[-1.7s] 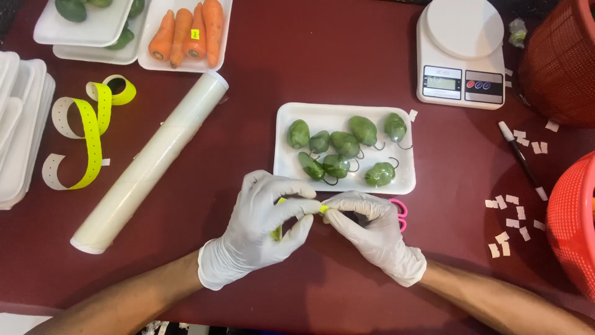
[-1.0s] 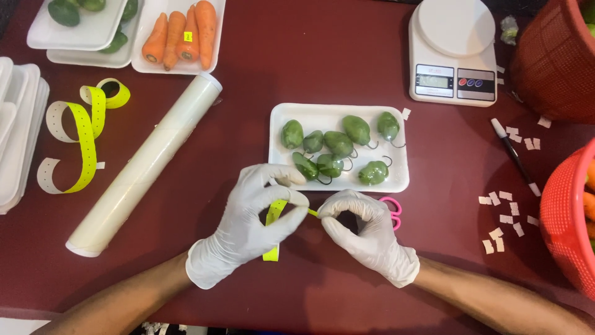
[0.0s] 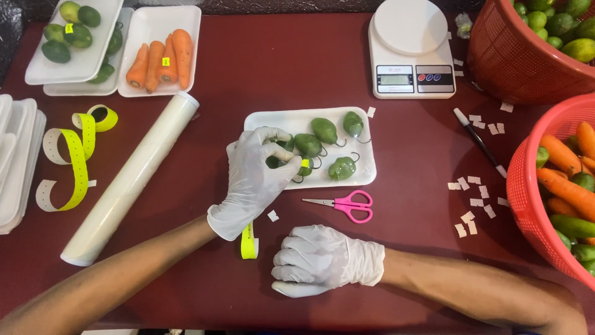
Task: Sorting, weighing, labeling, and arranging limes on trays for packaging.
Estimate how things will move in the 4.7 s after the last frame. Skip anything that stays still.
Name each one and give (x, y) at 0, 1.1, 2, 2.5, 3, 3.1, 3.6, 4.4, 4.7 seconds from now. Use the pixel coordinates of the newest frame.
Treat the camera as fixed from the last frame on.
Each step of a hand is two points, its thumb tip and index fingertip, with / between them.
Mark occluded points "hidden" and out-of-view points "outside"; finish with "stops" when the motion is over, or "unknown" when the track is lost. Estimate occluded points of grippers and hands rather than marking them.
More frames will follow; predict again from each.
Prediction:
short yellow label strip: (248, 239) (248, 239) (248, 239) (248, 239) (248, 239) (247, 241) (224, 220) stops
black marker pen: (480, 142) (480, 142) (480, 142) (480, 142) (460, 111) (466, 112) (437, 131) (364, 181) (329, 223)
left hand: (297, 160)/(293, 169) (305, 157)/(290, 142) (280, 162)/(270, 145) (238, 164)/(233, 134) (263, 212)/(256, 206) (260, 215)/(250, 210) (221, 194)/(205, 188) (257, 189)/(252, 168) (284, 233)/(283, 216)
right hand: (270, 284)/(279, 269) (270, 282)/(277, 268) (266, 281)/(271, 268) (298, 197)/(296, 189) (466, 123)/(473, 124) (470, 124)/(478, 126) (460, 132)/(448, 99) (322, 184)/(318, 194) (295, 231)/(295, 224)

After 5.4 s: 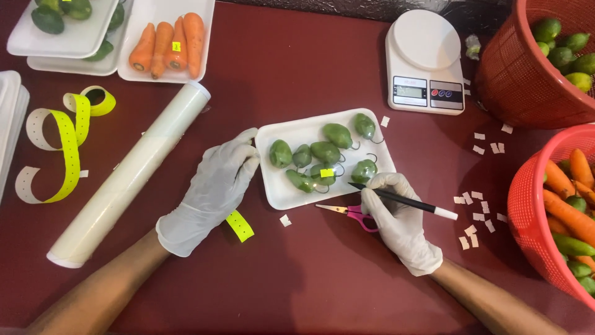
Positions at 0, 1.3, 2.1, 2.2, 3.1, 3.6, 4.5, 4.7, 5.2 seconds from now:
black marker pen: (403, 200) (396, 191) (390, 188) stops
right hand: (365, 191)/(370, 188) (351, 181)/(350, 174) (345, 180)/(345, 179) (346, 182)/(345, 182) (341, 182)/(341, 179) (341, 181)/(345, 180) (337, 182)/(340, 184) (336, 186)/(339, 186) (340, 180)/(341, 181)

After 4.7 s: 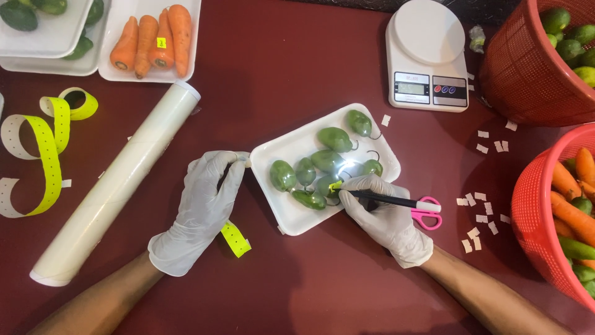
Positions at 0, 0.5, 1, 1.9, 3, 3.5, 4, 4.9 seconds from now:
black marker pen: (389, 199) (390, 197) (393, 196) (393, 195) (351, 251) (354, 258) (269, 138) (287, 138)
left hand: (245, 165)/(249, 166) (244, 165)/(248, 165) (246, 166)/(249, 166) (245, 165)/(250, 165) (299, 226)/(296, 217) (316, 234)/(302, 234) (231, 147)/(227, 150) (248, 172)/(247, 150)
right hand: (335, 191)/(339, 191) (339, 186)/(340, 186) (342, 186)/(343, 186) (346, 184)/(347, 185) (333, 240)/(328, 237) (325, 259)/(340, 239) (317, 253)/(320, 249) (394, 144)/(399, 137)

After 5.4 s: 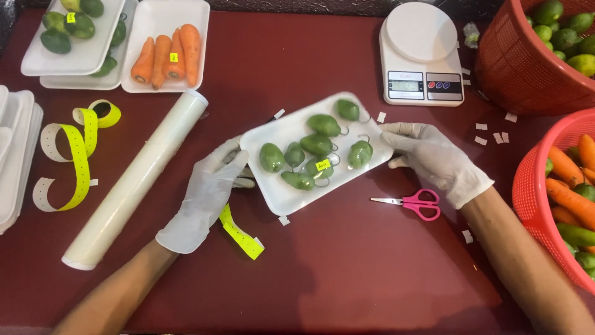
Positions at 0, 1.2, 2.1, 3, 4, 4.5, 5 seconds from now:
foam tray of green peppers: (316, 153) (324, 162) (227, 67) (159, 34) stops
small yellow price sticker: (323, 165) (332, 178) (243, 69) (177, 27) (171, 23) stops
left hand: (244, 152)/(249, 141) (249, 159)/(261, 141) (141, 80)/(146, 44) (89, 75)/(111, 75) (127, 82)/(132, 78) (181, 167)/(147, 114) (195, 161)/(187, 99)
right hand: (379, 139)/(373, 136) (385, 113)/(363, 112) (385, 135)/(352, 129) (365, 147)/(337, 160) (362, 155)/(337, 166) (343, 188)/(331, 186) (354, 168)/(352, 160)

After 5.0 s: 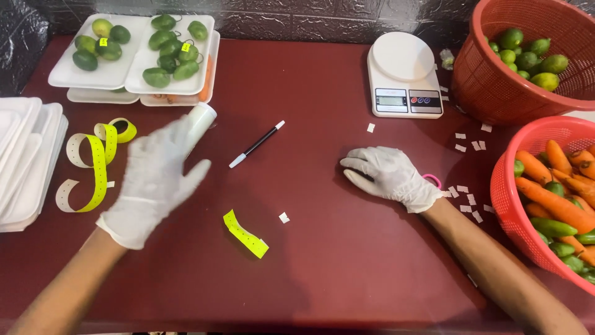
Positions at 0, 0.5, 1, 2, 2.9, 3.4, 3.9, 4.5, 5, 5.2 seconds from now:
short yellow label strip: (244, 235) (244, 235) (214, 222) (230, 227) stops
black marker pen: (257, 144) (257, 144) (257, 144) hidden (261, 134) (237, 131) stops
empty white foam tray: hidden hidden outside (295, 160) (337, 196) (328, 182) (302, 198) (286, 209) (274, 208) (271, 211)
white digital kitchen scale: (404, 75) (404, 75) (404, 75) (404, 75) (404, 75) (404, 75) (404, 75) (395, 74) (350, 129) (342, 147)
left hand: (204, 163)/(201, 109) (200, 215)/(222, 193) outside (250, 230)/(269, 202) (231, 157)/(241, 143) (260, 171)/(267, 146) (242, 174)/(255, 159) (238, 171)/(243, 156) (233, 168)/(238, 152) (233, 168)/(239, 150)
right hand: (346, 169)/(344, 163) (329, 160)/(325, 144) (244, 251)/(225, 246) (364, 172)/(351, 159) (372, 185)/(363, 174) (369, 177)/(366, 163) (383, 138)/(389, 123) (357, 109)/(419, 68) (318, 178)/(364, 121) (344, 188)/(357, 139)

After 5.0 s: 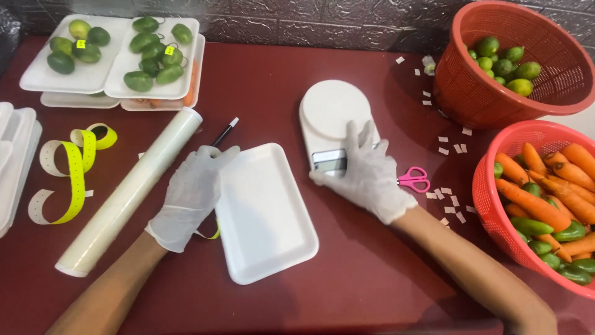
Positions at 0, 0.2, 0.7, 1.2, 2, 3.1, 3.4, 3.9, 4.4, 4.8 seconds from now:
empty white foam tray: (264, 213) (261, 216) (262, 217) (264, 208) (274, 100) (339, 119) (335, 121) (330, 125) stops
white digital kitchen scale: (339, 132) (332, 151) (337, 150) (339, 159) stops
left hand: (222, 173)/(226, 157) (222, 173)/(227, 154) (224, 171)/(233, 149) (217, 150)/(226, 139) (232, 153)/(229, 131) (263, 183)/(262, 149) (265, 186)/(266, 149) (263, 185)/(265, 153) (267, 189)/(271, 185) (276, 206)/(267, 214)
right hand: (308, 182)/(353, 124) (334, 191)/(346, 142) (345, 186)/(367, 127) (353, 175)/(376, 125) (426, 179)/(413, 160) (393, 144)/(387, 132) (391, 143)/(386, 129) (395, 144)/(391, 138) (391, 171)/(394, 186) (365, 189)/(381, 203)

